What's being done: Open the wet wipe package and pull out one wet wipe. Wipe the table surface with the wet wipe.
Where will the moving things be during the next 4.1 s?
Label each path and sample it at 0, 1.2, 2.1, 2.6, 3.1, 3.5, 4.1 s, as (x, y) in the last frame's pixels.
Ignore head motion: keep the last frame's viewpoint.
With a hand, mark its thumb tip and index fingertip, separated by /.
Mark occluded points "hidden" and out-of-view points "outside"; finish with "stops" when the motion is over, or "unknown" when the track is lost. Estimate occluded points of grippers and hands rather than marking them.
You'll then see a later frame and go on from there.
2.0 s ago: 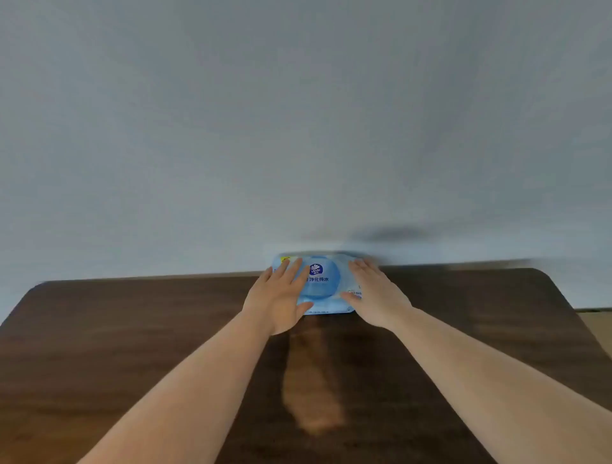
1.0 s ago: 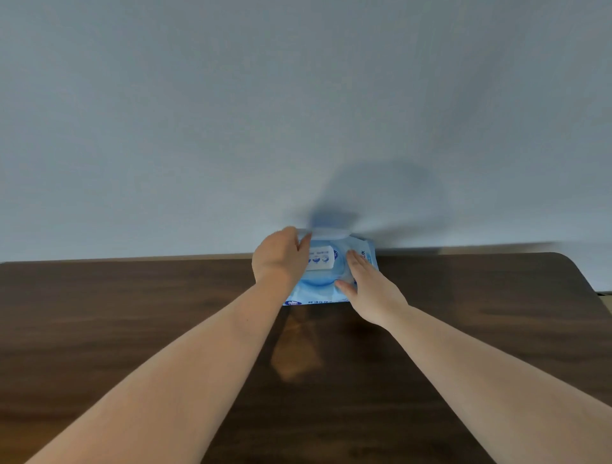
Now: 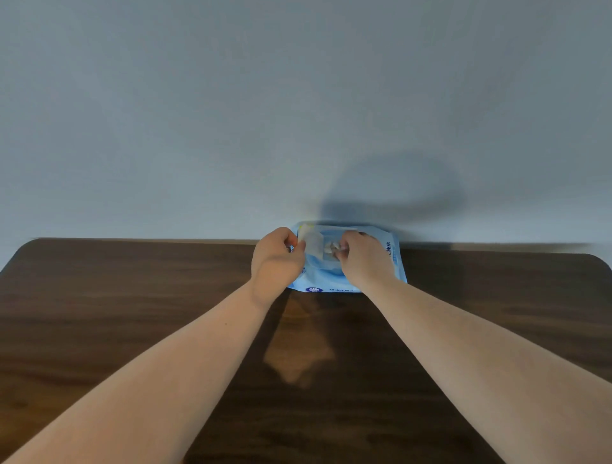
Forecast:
white wet wipe: (331, 250) (350, 252) (262, 300) (150, 344) (139, 352) (45, 342) (109, 337)
left hand: (300, 240)/(293, 249) (335, 252)/(328, 227) (224, 283)/(218, 300) (122, 361)/(99, 323) (56, 442)/(5, 411) stops
right hand: (337, 247)/(342, 246) (372, 229)/(378, 232) (291, 284)/(281, 279) (139, 347)/(159, 340) (107, 369)/(130, 326) (7, 365)/(32, 322) (74, 356)/(97, 315)

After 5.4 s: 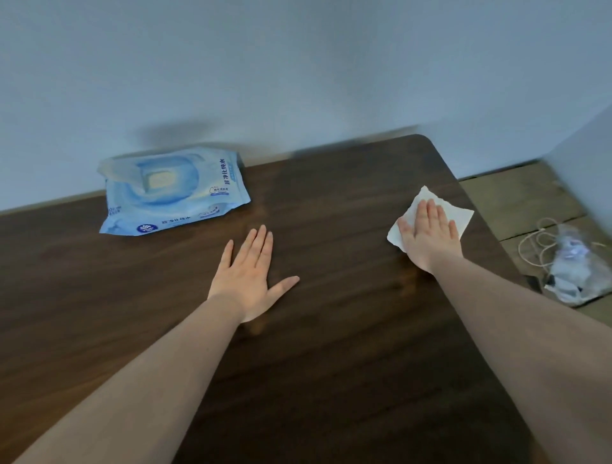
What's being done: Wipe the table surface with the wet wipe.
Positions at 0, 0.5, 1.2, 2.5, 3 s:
white wet wipe: (429, 223) (220, 264) outside (320, 249) (420, 243)
left hand: (297, 273)/(271, 229) (94, 357)/(51, 315) outside (197, 340)/(168, 287) (251, 324)/(217, 274)
right hand: (401, 220)/(424, 201) (188, 278)/(199, 240) outside (291, 256)/(308, 224) (393, 244)/(409, 219)

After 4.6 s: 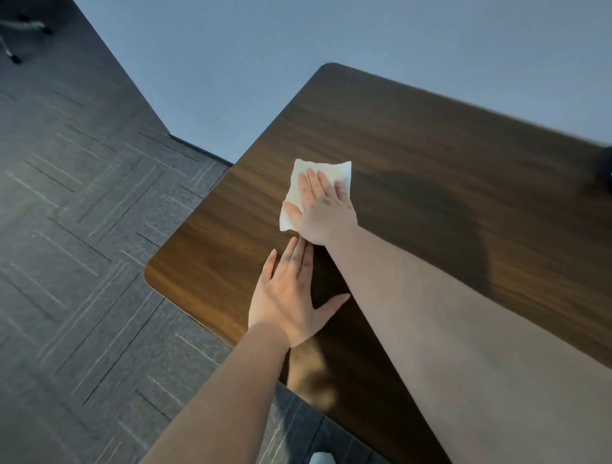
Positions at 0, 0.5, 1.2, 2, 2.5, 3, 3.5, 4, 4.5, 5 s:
white wet wipe: (317, 196) (512, 280) outside outside (404, 241) (309, 224) (460, 311) outside outside outside
left hand: (347, 288)/(311, 234) (402, 312)/(367, 249) outside (602, 405)/(541, 312) (328, 318)/(291, 254) (322, 317)/(272, 249) (400, 353)/(369, 273) outside outside outside
right hand: (289, 200)/(302, 172) (477, 274)/(502, 244) outside outside (374, 242)/(390, 212) (279, 231)/(294, 199) (425, 307)/(449, 272) outside outside outside

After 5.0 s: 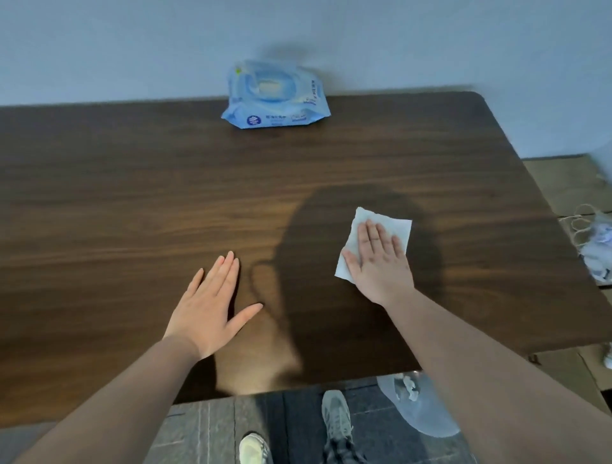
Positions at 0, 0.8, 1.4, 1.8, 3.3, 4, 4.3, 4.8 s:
white wet wipe: (374, 246) outside (150, 288) (403, 261) (122, 306) outside (48, 341) (331, 282)
left hand: (258, 305)/(237, 254) outside (73, 376)/(29, 327) (279, 323)/(243, 268) outside outside outside (193, 360)/(167, 290)
right hand: (347, 248)/(364, 221) outside (115, 307)/(128, 264) (375, 266)/(391, 236) (83, 325)/(103, 280) outside (4, 369)/(24, 316) (301, 288)/(320, 253)

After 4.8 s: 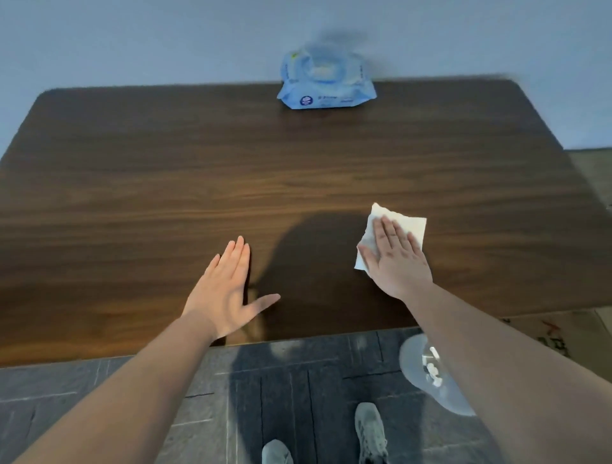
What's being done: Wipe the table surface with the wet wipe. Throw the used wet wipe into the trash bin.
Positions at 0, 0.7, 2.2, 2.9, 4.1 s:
white wet wipe: (391, 241) (568, 242) (239, 278) (574, 295) (518, 370)
left hand: (278, 294)/(246, 239) (428, 258)/(393, 212) (198, 328)/(153, 268) (515, 301)/(491, 237) outside
right hand: (363, 245)/(378, 216) (541, 235)/(560, 219) (206, 292)/(222, 252) (539, 288)/(566, 266) (522, 367)/(523, 378)

